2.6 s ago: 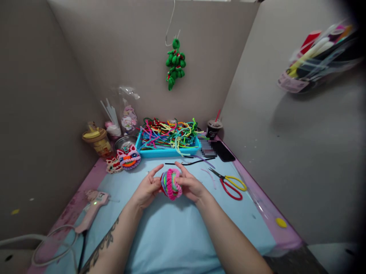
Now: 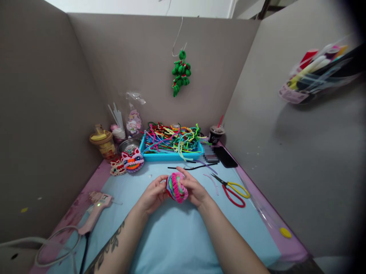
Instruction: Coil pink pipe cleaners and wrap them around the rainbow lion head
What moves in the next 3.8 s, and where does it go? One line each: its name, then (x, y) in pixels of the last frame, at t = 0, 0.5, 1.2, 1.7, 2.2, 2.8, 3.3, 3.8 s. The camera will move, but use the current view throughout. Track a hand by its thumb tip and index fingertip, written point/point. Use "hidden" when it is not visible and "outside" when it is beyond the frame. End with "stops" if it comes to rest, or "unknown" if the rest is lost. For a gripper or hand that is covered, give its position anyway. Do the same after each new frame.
rainbow pipe cleaner lion head with pink trim: (177, 187) (163, 168) (171, 174) (170, 178) (171, 179) (167, 179) (169, 177) (170, 175)
left hand: (168, 182)/(171, 179) (163, 176)/(161, 171) (170, 183)/(169, 173) (158, 173)/(170, 175) (161, 176)/(168, 176) (158, 176)/(161, 170) (158, 177)/(158, 172) (160, 179)/(159, 173)
right hand: (180, 182)/(177, 168) (176, 177)/(172, 174) (177, 180)/(176, 175) (179, 181)/(175, 174) (178, 181)/(174, 171) (174, 185)/(174, 178) (176, 181)/(177, 177) (177, 179)/(178, 176)

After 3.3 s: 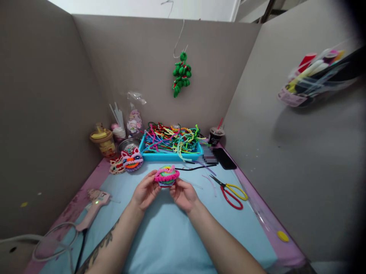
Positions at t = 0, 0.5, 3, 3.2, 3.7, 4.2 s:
rainbow pipe cleaner lion head with pink trim: (167, 177) (168, 175) hidden (157, 176) (167, 184) (163, 178)

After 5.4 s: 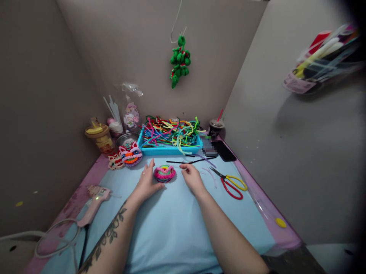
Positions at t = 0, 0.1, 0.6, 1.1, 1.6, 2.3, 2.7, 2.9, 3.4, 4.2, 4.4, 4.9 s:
right hand: (184, 171)/(181, 167) (184, 171)/(181, 169) (181, 171)/(176, 166) (175, 175)/(171, 166) (178, 175)/(176, 167) (178, 176)/(174, 168) (178, 176)/(174, 168) (178, 176)/(174, 168) (179, 176)/(174, 168) (176, 179)/(172, 168) (179, 176)/(175, 167) (172, 178)/(169, 167)

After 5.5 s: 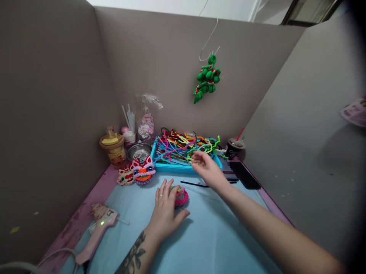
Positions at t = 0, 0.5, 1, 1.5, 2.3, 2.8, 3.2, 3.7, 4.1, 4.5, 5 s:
long black pipe cleaner: hidden hidden hidden (178, 134) (182, 146) (189, 194) (190, 168) (188, 138) stops
short black pipe cleaner piece: (208, 176) (208, 176) (208, 176) (208, 176) (208, 176) (208, 176) hidden hidden hidden (214, 183) (195, 203)
left hand: (183, 210)/(180, 188) (176, 197)/(178, 193) (176, 197)/(181, 195) (178, 198)/(182, 195) (171, 190)/(170, 186) (194, 207)/(189, 218) (186, 201)/(187, 198) (186, 197)/(185, 196) (186, 205)/(189, 202) (189, 200)/(188, 200) (199, 211)/(191, 203)
right hand: (191, 164)/(192, 154) (174, 148)/(170, 149) (181, 139)/(178, 138) (177, 133)/(176, 134) (189, 144)/(186, 145) (191, 204)/(185, 200) (201, 174)/(191, 166) (210, 173)/(208, 175) (210, 178)/(207, 179) (215, 182)/(215, 186) (201, 201)/(201, 208)

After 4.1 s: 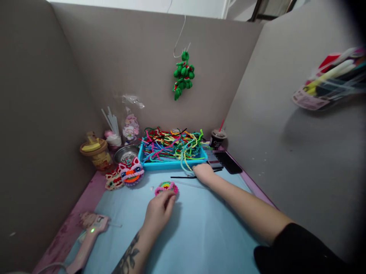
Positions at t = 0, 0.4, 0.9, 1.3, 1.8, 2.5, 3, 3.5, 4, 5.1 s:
short black pipe cleaner piece: hidden (201, 174) (185, 196) (185, 201) (183, 198) (186, 201) (185, 203) (190, 200) (186, 203) (184, 197)
left hand: (174, 198)/(178, 195) (176, 194)/(176, 194) (187, 202)/(180, 196) (181, 207)/(182, 206) (178, 203)/(179, 200) (179, 205)/(181, 203) (179, 206)/(181, 205) (187, 204)/(186, 205) (179, 205)/(181, 206) (181, 201)/(178, 200)
right hand: (198, 170)/(196, 172) (201, 173)/(201, 177) (188, 193)/(189, 199) (185, 202)/(184, 198) (204, 185)/(202, 178) (190, 202)/(186, 199) (188, 200)/(186, 204) (188, 197)/(188, 200) (189, 201)/(185, 201) (189, 198)/(185, 191)

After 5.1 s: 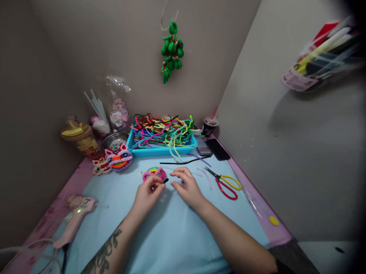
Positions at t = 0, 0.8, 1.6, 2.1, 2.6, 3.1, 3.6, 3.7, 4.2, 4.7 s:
short black pipe cleaner piece: (166, 180) (168, 186) (167, 183) (168, 187) (168, 184) (168, 186) stops
left hand: (164, 185)/(162, 184) (171, 190)/(164, 185) (165, 185)/(163, 190) (168, 186)/(165, 192) (169, 182)/(166, 189) (166, 187)/(171, 183) (168, 190)/(173, 185) (167, 190)/(172, 185) (166, 188)/(170, 186) (164, 189)/(167, 187)
right hand: (172, 182)/(169, 176) (168, 187)/(169, 187) (171, 185)/(167, 180) (171, 184)/(169, 187) (168, 184)/(169, 186) (167, 186)/(170, 188) (167, 189)/(173, 192) (167, 189)/(173, 192) stops

